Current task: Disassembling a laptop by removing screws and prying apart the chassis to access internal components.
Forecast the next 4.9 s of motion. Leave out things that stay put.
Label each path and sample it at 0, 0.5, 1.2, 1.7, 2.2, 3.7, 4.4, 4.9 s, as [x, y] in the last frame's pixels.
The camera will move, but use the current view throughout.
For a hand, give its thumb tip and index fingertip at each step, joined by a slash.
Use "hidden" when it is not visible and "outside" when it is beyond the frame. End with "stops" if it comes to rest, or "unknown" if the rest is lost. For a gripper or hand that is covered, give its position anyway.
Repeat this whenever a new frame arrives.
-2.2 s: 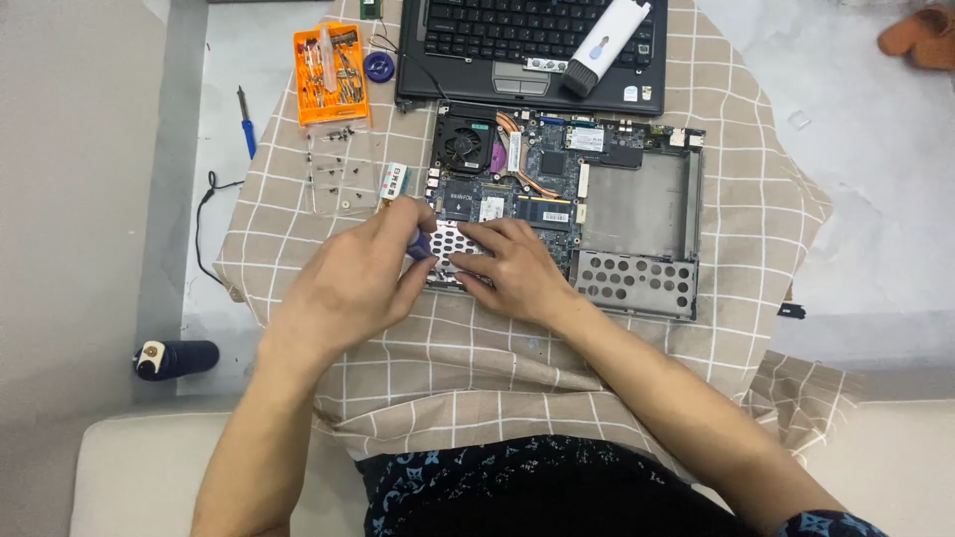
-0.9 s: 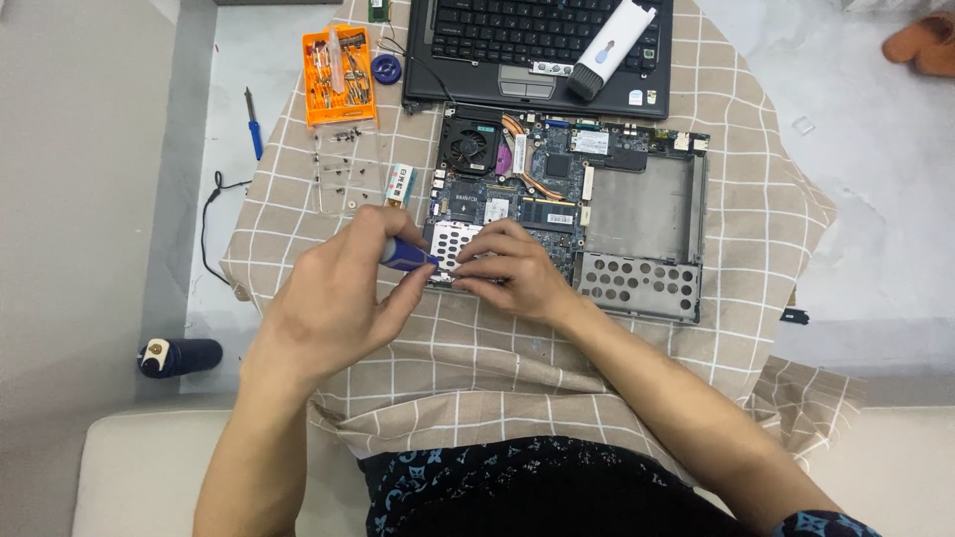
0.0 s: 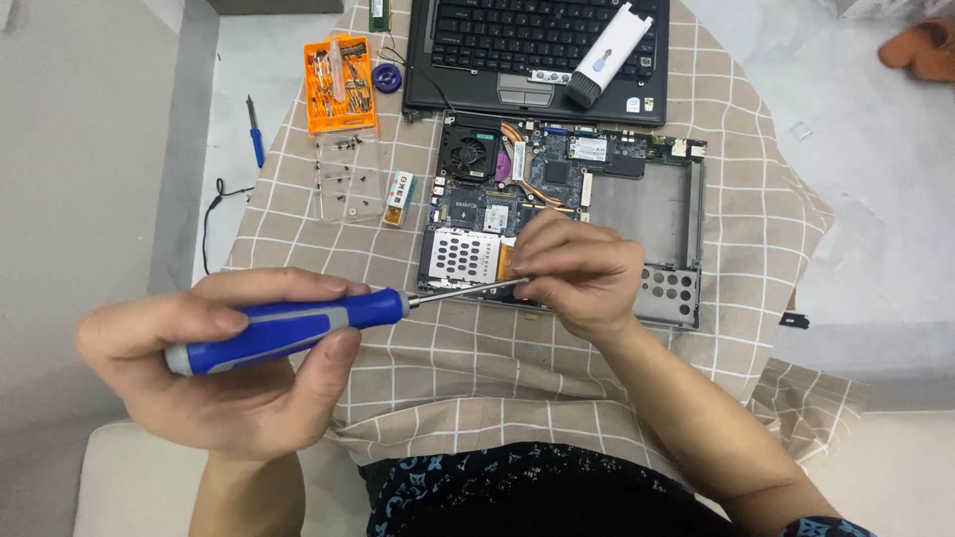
blue and gray screwdriver: [336, 318] [349, 304] [356, 314] [378, 287] [392, 270] [420, 265] stops
left hand: [344, 321]/[210, 307] [373, 299]/[264, 281] [379, 315]/[263, 292] [410, 296]/[315, 255] [411, 276]/[372, 235] [424, 276]/[423, 242] [428, 270]/[430, 227] [449, 271]/[452, 237]
right hand: [517, 295]/[523, 275] [507, 292]/[518, 274] [502, 288]/[516, 270] [482, 282]/[484, 272] [468, 292]/[465, 253] [465, 282]/[459, 265] [464, 284]/[458, 265] [451, 292]/[448, 278]

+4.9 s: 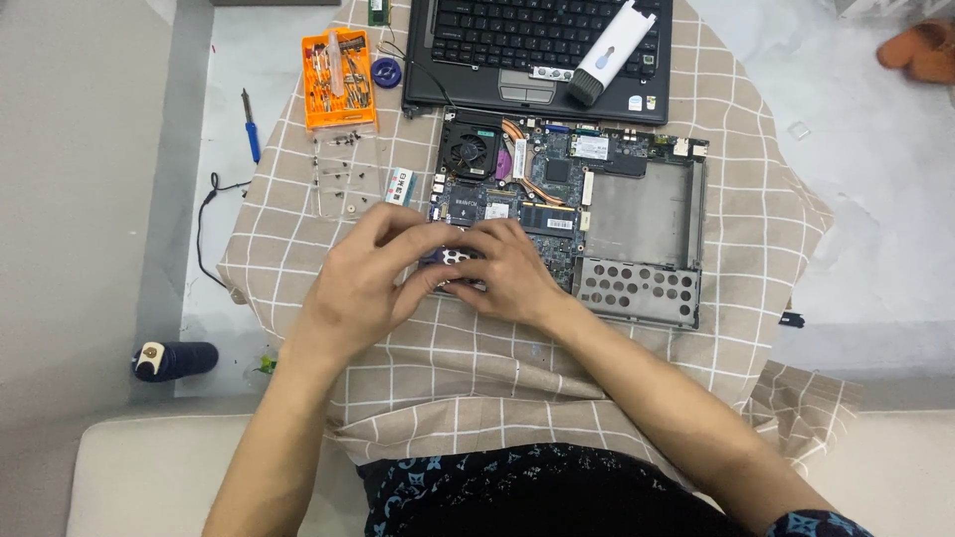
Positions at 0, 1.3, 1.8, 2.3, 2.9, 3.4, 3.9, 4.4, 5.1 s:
left hand: [452, 266]/[455, 231] [455, 268]/[468, 216] [446, 251]/[461, 205] [452, 263]/[464, 212] [452, 263]/[457, 220] [446, 258]/[462, 219] [445, 255]/[455, 219] [448, 268]/[447, 231] [447, 277]/[447, 240]
right hand: [451, 287]/[448, 273] [449, 290]/[445, 279] [446, 290]/[447, 278] [472, 319]/[464, 279] [473, 285]/[465, 270] [474, 285]/[466, 270] [468, 286]/[467, 243] [467, 286]/[466, 240] [466, 284]/[457, 209]

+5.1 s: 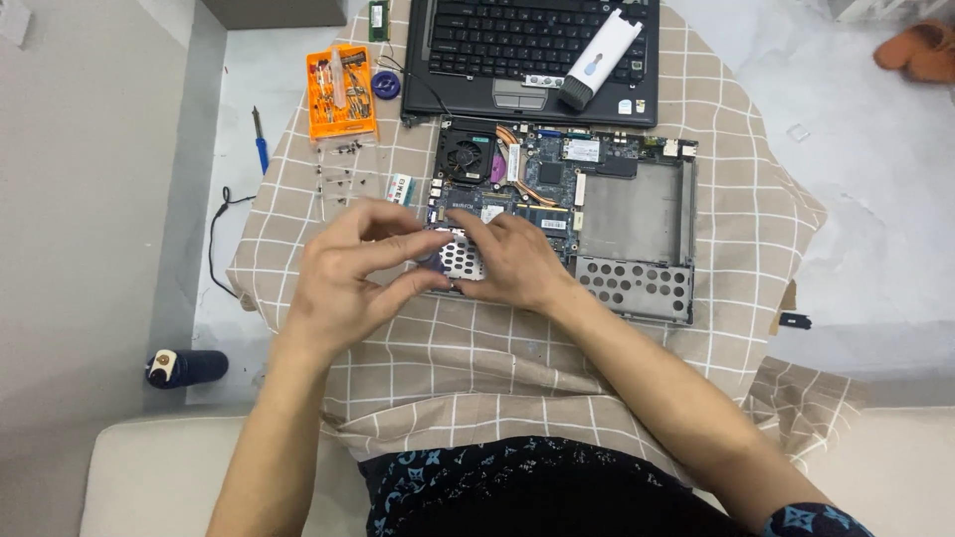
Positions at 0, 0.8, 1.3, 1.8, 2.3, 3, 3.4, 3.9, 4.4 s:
blue and gray screwdriver: [431, 261] [422, 255] [430, 257] [436, 252] [428, 256] [423, 258] [420, 257] [417, 263] [383, 262]
left hand: [443, 273]/[441, 238] [438, 258]/[437, 230] [427, 260]/[443, 236] [433, 248]/[449, 230] [432, 248]/[437, 225] [418, 253]/[428, 225] [422, 254]/[421, 233] [417, 271]/[431, 232] [391, 265]/[379, 222]
right hand: [466, 284]/[456, 211] [462, 284]/[458, 209] [462, 284]/[457, 217] [457, 285]/[459, 256] [458, 284]/[447, 258] [463, 284]/[441, 255] [464, 283]/[438, 252] [457, 298]/[445, 280] [458, 309]/[448, 289]

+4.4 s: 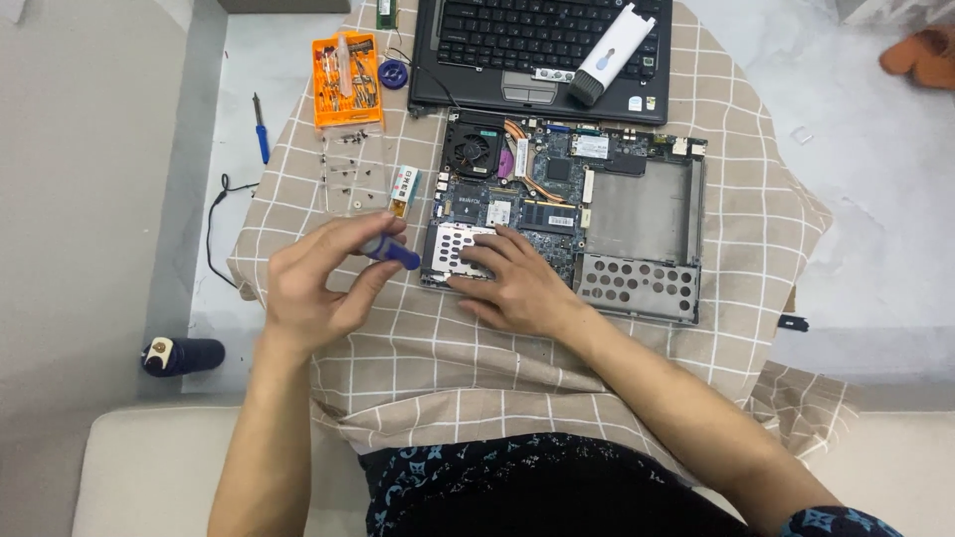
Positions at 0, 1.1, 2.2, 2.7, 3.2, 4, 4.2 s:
blue and gray screwdriver: [395, 254] [426, 262] [425, 258] [427, 259] [427, 259] [430, 252] [436, 250]
left hand: [402, 257]/[393, 214] [426, 267]/[436, 235] [434, 260]/[438, 229] [435, 261]/[440, 233] [438, 260]/[443, 231] [439, 254]/[441, 224] [441, 255]/[461, 223]
right hand: [464, 305]/[454, 284] [471, 276]/[460, 228] stops

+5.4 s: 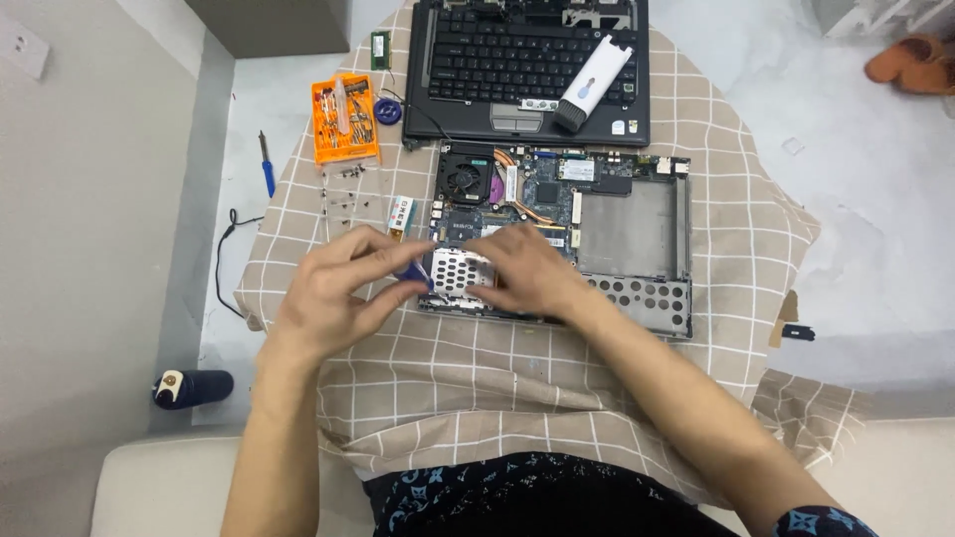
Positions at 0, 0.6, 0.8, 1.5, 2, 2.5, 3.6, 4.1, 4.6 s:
blue and gray screwdriver: [416, 276] [428, 274] [429, 273] [349, 248] [334, 200] [386, 254] [302, 247] [321, 250] [328, 245]
left hand: [418, 286]/[428, 249] [438, 286]/[446, 253] [439, 280]/[448, 255] [344, 234]/[306, 220] [332, 227]/[316, 253] [395, 243]/[388, 232] [315, 238]/[301, 244] [340, 251]/[319, 247] [346, 247]/[327, 245]
right hand: [473, 288]/[464, 247] [584, 194]/[596, 169] [584, 193]/[596, 169] [581, 194]/[594, 171] [580, 193]/[593, 172] [583, 191]/[592, 169] [583, 200]/[590, 172] stops

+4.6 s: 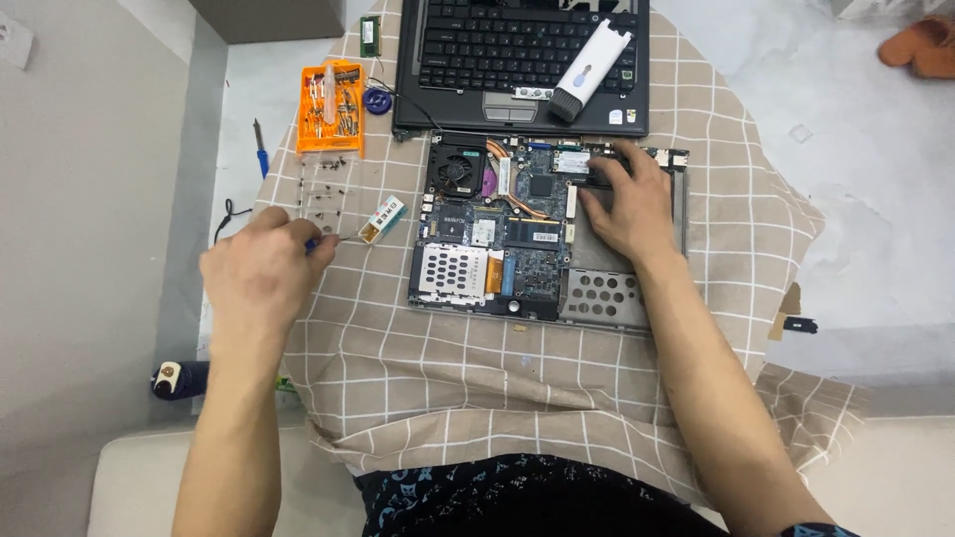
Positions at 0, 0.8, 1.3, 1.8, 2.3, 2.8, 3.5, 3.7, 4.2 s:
blue and gray screwdriver: [315, 243] [305, 247] [382, 274] [386, 199] [390, 195] [391, 233] stops
left hand: [331, 247]/[311, 245] [323, 246]/[298, 244] [392, 276]/[371, 260] [401, 227]/[399, 216] [427, 237]/[413, 221] [425, 152]/[401, 138] [462, 187]/[452, 155] [466, 212]/[451, 179] [461, 193]/[444, 154]
right hand: [583, 194]/[589, 164] [580, 192]/[589, 161] [500, 320]/[494, 291] [507, 306]/[507, 288] [502, 321]/[500, 286] [503, 337]/[492, 286] [505, 345]/[491, 305] [509, 365]/[496, 323] [524, 258]/[530, 236]

